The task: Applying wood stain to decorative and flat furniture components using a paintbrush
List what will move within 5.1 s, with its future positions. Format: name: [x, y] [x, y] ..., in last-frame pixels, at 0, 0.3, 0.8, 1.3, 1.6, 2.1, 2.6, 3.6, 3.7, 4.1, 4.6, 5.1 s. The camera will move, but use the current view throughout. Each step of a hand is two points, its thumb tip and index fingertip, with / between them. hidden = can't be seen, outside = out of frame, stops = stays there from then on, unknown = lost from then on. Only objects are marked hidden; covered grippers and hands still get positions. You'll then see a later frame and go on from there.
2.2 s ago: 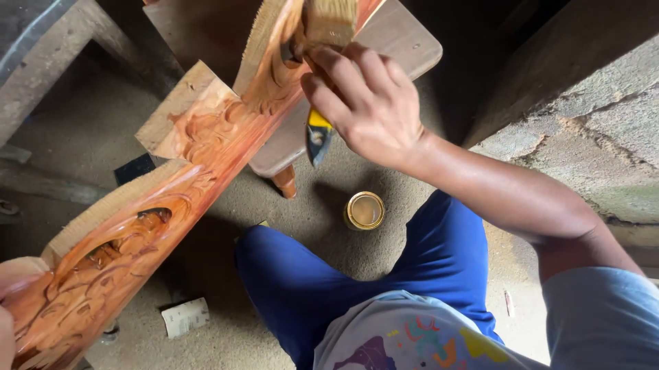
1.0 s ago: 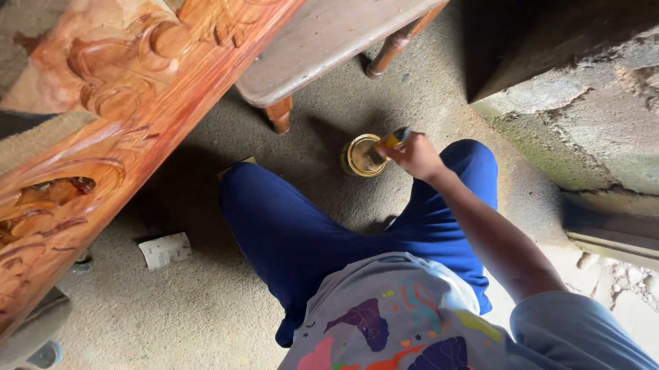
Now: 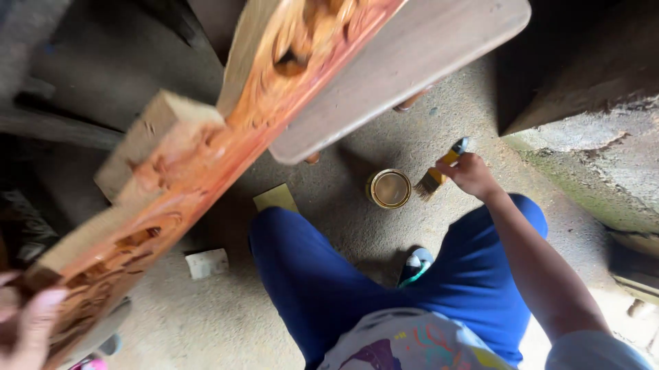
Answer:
long carved wooden panel: [201, 159] [285, 66] [275, 94] [311, 27] [308, 16] outside [300, 18] [306, 22] [301, 32] [294, 37] [300, 21] [287, 40]
yellow-handled paintbrush: [443, 168] [460, 189] [512, 238] outside outside outside outside outside outside outside outside outside
left hand: [54, 294]/[45, 284] [61, 293]/[33, 268] [75, 171]/[96, 195] outside/[190, 31] outside/[183, 21] outside/[189, 10] outside/[194, 22] outside/[193, 33] outside/[195, 37] outside/[191, 44] outside/[204, 37] outside/[202, 56]
right hand: [438, 165]/[438, 166] [477, 180]/[467, 179] [514, 233]/[505, 225] outside outside outside outside outside unknown

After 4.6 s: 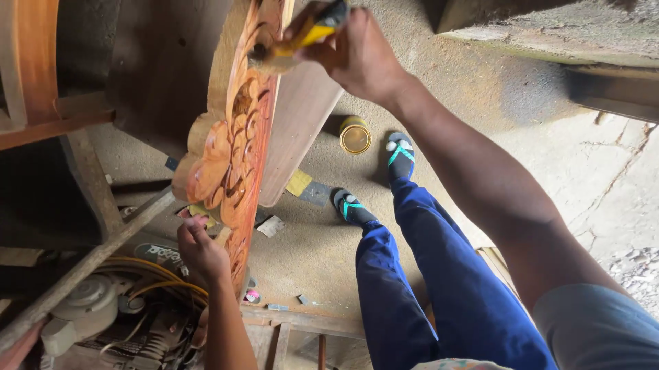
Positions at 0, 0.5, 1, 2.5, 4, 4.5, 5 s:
long carved wooden panel: [232, 180] [231, 184] [226, 190] [235, 196] [237, 195] [229, 231] [203, 284]
yellow-handled paintbrush: [295, 41] [307, 27] outside [275, 128] hidden [419, 213] [435, 260]
left hand: [186, 222]/[203, 220] [191, 222]/[208, 225] [196, 222]/[207, 224] [196, 217]/[208, 223] [193, 217]/[209, 222] [194, 224]/[202, 225] [195, 301]/[206, 295]
right hand: [292, 50]/[289, 38] [294, 42]/[290, 26] [325, 1]/outside [270, 116]/[260, 121] unknown

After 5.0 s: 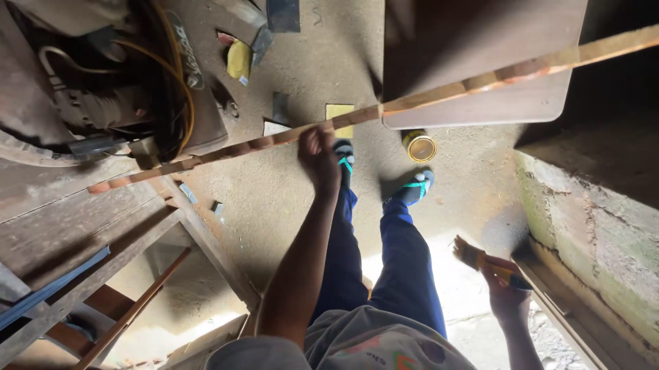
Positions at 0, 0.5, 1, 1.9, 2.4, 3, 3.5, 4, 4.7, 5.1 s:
long carved wooden panel: [340, 121] [303, 128] [309, 152] [308, 285] [286, 316] [287, 268] [372, 134] [476, 57] [485, 82] [497, 55]
yellow-handled paintbrush: [491, 265] [452, 304] outside outside outside outside [392, 347] [397, 369] outside [407, 325]
left hand: [319, 126]/[324, 130] [243, 131]/[241, 141] [250, 179]/[245, 176] [276, 330]/[271, 322] outside outside [378, 326]/[377, 321] [564, 85]/[606, 62] [524, 56]/[545, 28] [548, 26]/[568, 1]
right hand: [483, 260]/[486, 256] [445, 300]/[450, 299] outside outside outside outside [391, 352]/[397, 339] outside outside/[361, 367] unknown

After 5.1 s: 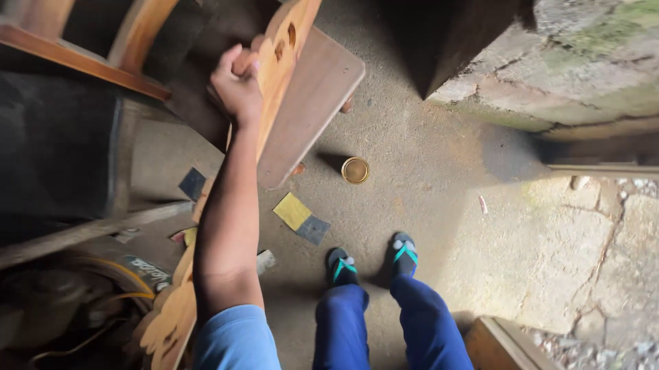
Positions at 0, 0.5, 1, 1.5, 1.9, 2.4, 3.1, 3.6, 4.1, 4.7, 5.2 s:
long carved wooden panel: [263, 103] [266, 129] [237, 230] [234, 279] [234, 279] [234, 279] [234, 279] [234, 279] [237, 225] [236, 195] [221, 206]
yellow-handled paintbrush: [513, 343] [485, 241] [383, 170] [355, 179] [357, 176] [374, 169] [288, 217] [272, 287] [224, 357] [240, 330] [276, 275]
left hand: [256, 65]/[241, 49] [268, 86]/[263, 88] [325, 159]/[323, 153] [350, 215]/[346, 196] [349, 209]/[348, 193] [350, 213]/[346, 196] [306, 284]/[299, 275] outside outside outside outside

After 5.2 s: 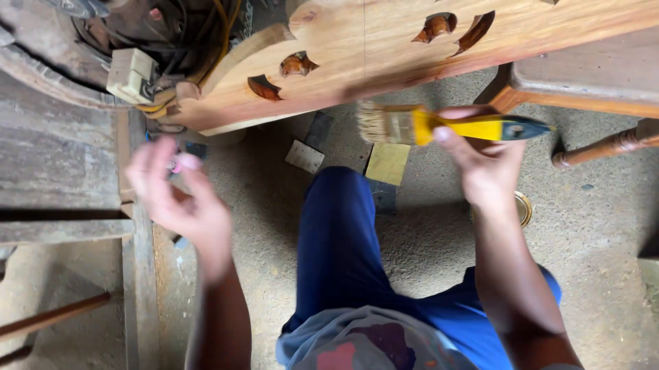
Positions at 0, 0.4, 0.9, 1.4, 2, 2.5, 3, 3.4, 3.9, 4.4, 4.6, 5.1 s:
long carved wooden panel: [412, 46] [412, 46] [412, 46] [306, 74] [349, 72] [352, 63] [353, 72] [360, 65] [359, 61] [362, 49] [354, 60] [322, 83]
yellow-handled paintbrush: [448, 126] [461, 149] [313, 186] [233, 135] [204, 157] [247, 89] [277, 105] [406, 155] [378, 99] [369, 110] [388, 153] [291, 134]
left hand: [193, 160]/[196, 152] [426, 300]/[463, 299] [143, 77]/[142, 60] [153, 102]/[158, 81] [163, 106]/[162, 87] [169, 113]/[170, 94] [178, 127]/[172, 104] [172, 133]/[162, 100] [182, 128]/[186, 104] [178, 130]/[176, 102] [186, 131]/[188, 104] [196, 136]/[197, 105]
right hand: [433, 129]/[444, 115] [465, 153]/[471, 141] [302, 215]/[309, 216] [211, 147]/[224, 153] [198, 161]/[204, 152] [235, 86]/[251, 79] [258, 107]/[277, 97] [407, 153]/[422, 146] [378, 99]/[384, 97] [377, 117]/[379, 115] [368, 147]/[384, 147] [285, 152]/[276, 154]

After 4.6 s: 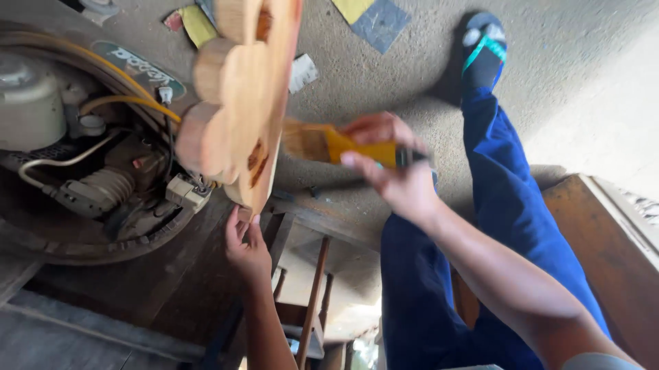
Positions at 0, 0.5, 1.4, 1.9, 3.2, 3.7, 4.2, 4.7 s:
long carved wooden panel: [245, 87] [256, 121] [266, 107] [263, 122] [261, 149] [267, 142] [270, 125] [272, 105]
yellow-handled paintbrush: [350, 147] [302, 221] [345, 201] [321, 252] [331, 215] [318, 159] [331, 142] [332, 85]
left hand: [255, 219]/[235, 211] [263, 221]/[241, 211] [269, 212]/[253, 202] [269, 217]/[252, 209] [264, 223]/[251, 217] [268, 214]/[254, 207] [267, 210]/[251, 200] [267, 208]/[252, 204]
right hand: [337, 166]/[343, 145] [313, 235]/[311, 236] [342, 208]/[350, 202] [324, 264]/[319, 263] [324, 240]/[321, 235] [304, 140]/[313, 148] [316, 153]/[320, 152] [300, 87]/[305, 80]

